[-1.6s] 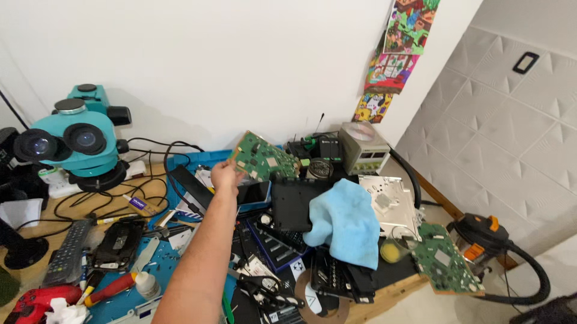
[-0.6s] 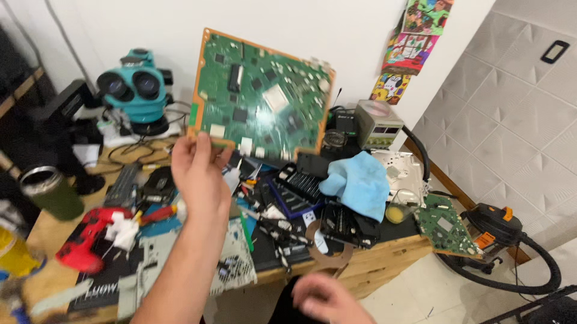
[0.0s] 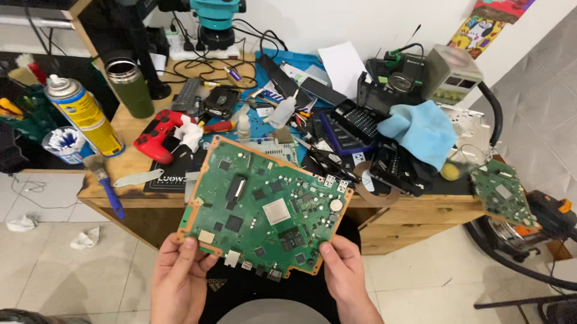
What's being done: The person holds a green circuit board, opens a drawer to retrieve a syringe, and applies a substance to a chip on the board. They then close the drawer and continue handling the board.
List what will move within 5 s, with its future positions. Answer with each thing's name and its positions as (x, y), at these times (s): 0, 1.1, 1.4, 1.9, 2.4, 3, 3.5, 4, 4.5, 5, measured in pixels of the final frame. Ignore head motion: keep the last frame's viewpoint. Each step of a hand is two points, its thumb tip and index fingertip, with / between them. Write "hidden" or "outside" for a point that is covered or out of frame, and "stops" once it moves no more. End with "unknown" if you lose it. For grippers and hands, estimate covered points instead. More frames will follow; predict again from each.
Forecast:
green circuit board with copper edge: (264, 207) (259, 206) (261, 203) (261, 217) (257, 228) (268, 219) (258, 215) (247, 225) (244, 228) (252, 231)
left hand: (189, 245)/(190, 244) (193, 249)/(195, 252) (195, 248)/(197, 250) (201, 254)/(204, 251) (202, 273)/(204, 267) (216, 267)/(211, 267) (168, 268)/(199, 250) (185, 268)/(187, 229) (188, 269)/(192, 231) (211, 268)/(210, 233)
right hand: (326, 249)/(317, 248) (318, 235)/(307, 226) (319, 234)/(310, 224) (324, 236)/(312, 235) (318, 243)/(306, 240) (329, 239)/(319, 233) (326, 221)/(318, 218) (318, 231)/(305, 225) (317, 235)/(305, 230) (313, 229)/(313, 245)

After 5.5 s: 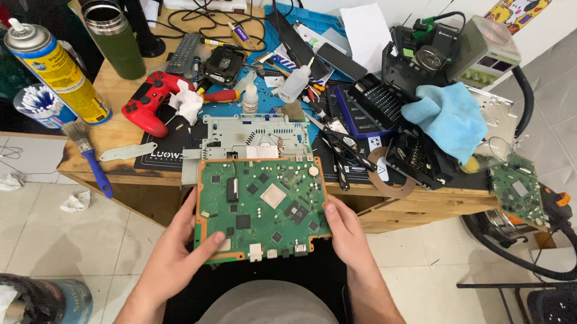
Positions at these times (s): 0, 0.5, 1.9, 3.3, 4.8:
green circuit board with copper edge: (261, 209) (264, 154) stops
left hand: (221, 240)/(203, 189) (223, 164)/(208, 141) (199, 188)/(199, 179) (242, 247)/(240, 233) (251, 247)/(249, 239)
right hand: (328, 207)/(312, 213) (312, 169)/(316, 159) (347, 183)/(328, 182) (288, 225)/(296, 234) (293, 228)/(303, 236)

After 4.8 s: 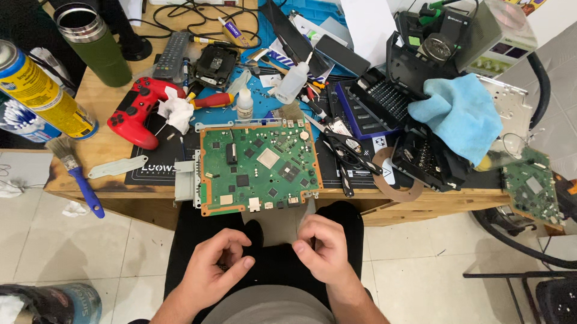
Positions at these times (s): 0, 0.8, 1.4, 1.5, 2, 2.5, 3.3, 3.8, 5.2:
wooden drawer with papers and pens: (433, 205) (433, 205) (433, 205) (433, 205) (439, 199) (447, 218) (456, 259) (451, 220) (439, 203)
wooden drawer with tape rolls: hidden hidden (443, 226) (443, 226) (443, 226) (443, 226) hidden hidden (419, 220)
left hand: (252, 262)/(249, 252) (331, 291)/(334, 255) (376, 301)/(384, 262) (377, 299)/(383, 261) (388, 300)/(393, 263) (391, 298)/(397, 263) (406, 310)/(416, 290) outside/(434, 323) (411, 307)/(415, 294)
right hand: (295, 245)/(305, 251) (377, 247)/(376, 244) (421, 222)/(433, 208) (425, 222)/(433, 207) (437, 211)/(440, 207) (436, 224)/(446, 219) (441, 323)/(462, 309) (424, 232)/(445, 251) (398, 227)/(411, 205)

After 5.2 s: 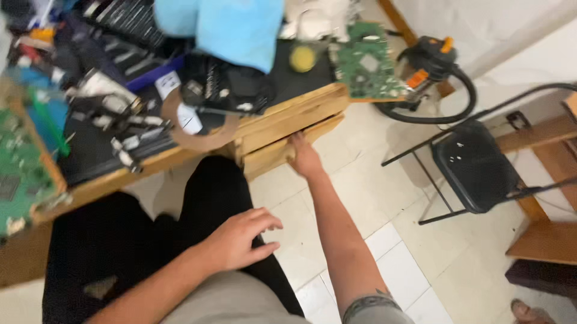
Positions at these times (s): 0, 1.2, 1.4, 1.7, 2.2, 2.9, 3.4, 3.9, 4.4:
wooden drawer with tape rolls: (292, 147) (306, 174) (307, 178) (307, 175) (307, 175) (307, 175) (317, 177) (304, 133) hidden
gray thermal paste syringe: hidden (317, 209) (317, 209) (312, 210) (298, 215) (267, 225) (173, 229) (71, 266) (85, 284)
left hand: (278, 249)/(280, 234) (281, 256)/(284, 233) (278, 255)/(282, 231) (279, 255)/(282, 231) (272, 253)/(278, 232) (277, 231)/(273, 235) (214, 233)/(222, 229) (115, 259)/(126, 253) (99, 289)/(94, 284)
right hand: (284, 160)/(287, 132) (344, 215)/(347, 203) (343, 211)/(346, 199) (319, 211)/(322, 209) (317, 217)/(322, 210) (276, 237)/(271, 233) (341, 205)/(332, 201) (299, 145)/(292, 159) (144, 265)/(137, 262)

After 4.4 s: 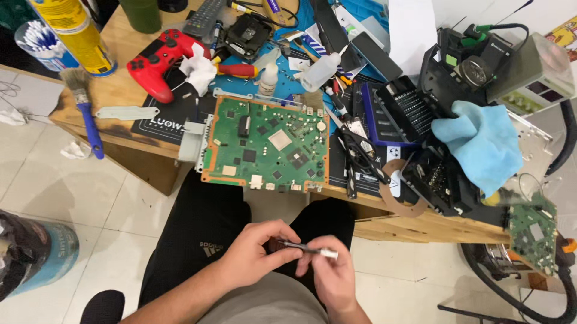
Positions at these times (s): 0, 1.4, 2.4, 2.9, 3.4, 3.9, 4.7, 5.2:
gray thermal paste syringe: (308, 248) (312, 149) (296, 132) (297, 137) (299, 140) stops
left hand: (301, 255)/(297, 249) (199, 139)/(198, 169) (182, 158)/(189, 174) (182, 173)/(188, 189) stops
right hand: (316, 258)/(312, 251) (330, 188)/(321, 178) (324, 147)/(310, 150) (325, 147)/(312, 151) (325, 150)/(314, 153) (327, 153)/(318, 155) stops

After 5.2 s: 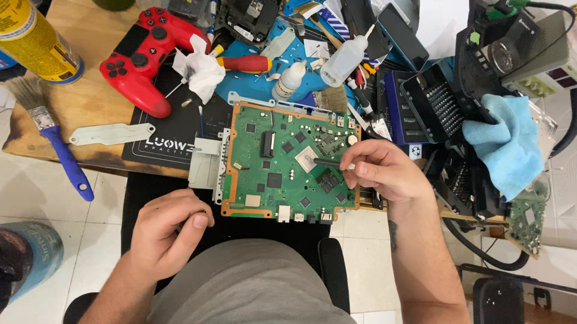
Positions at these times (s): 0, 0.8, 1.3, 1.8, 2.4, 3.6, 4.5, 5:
gray thermal paste syringe: (334, 164) (334, 163) (384, 191) (354, 192) (348, 188) (357, 239) (329, 241) (310, 244)
left hand: (203, 218)/(209, 229) (203, 218)/(208, 229) (204, 218)/(208, 231) (209, 222)/(213, 234) (206, 222)/(211, 233) (284, 235)/(299, 229) (290, 249)/(293, 252) (289, 252)/(270, 257)
right hand: (357, 173)/(345, 170) (359, 170)/(348, 169) (419, 213)/(402, 211) (379, 210)/(365, 207) (370, 205)/(358, 202) (382, 253)/(373, 250) (355, 251)/(344, 245) (319, 256)/(316, 241)

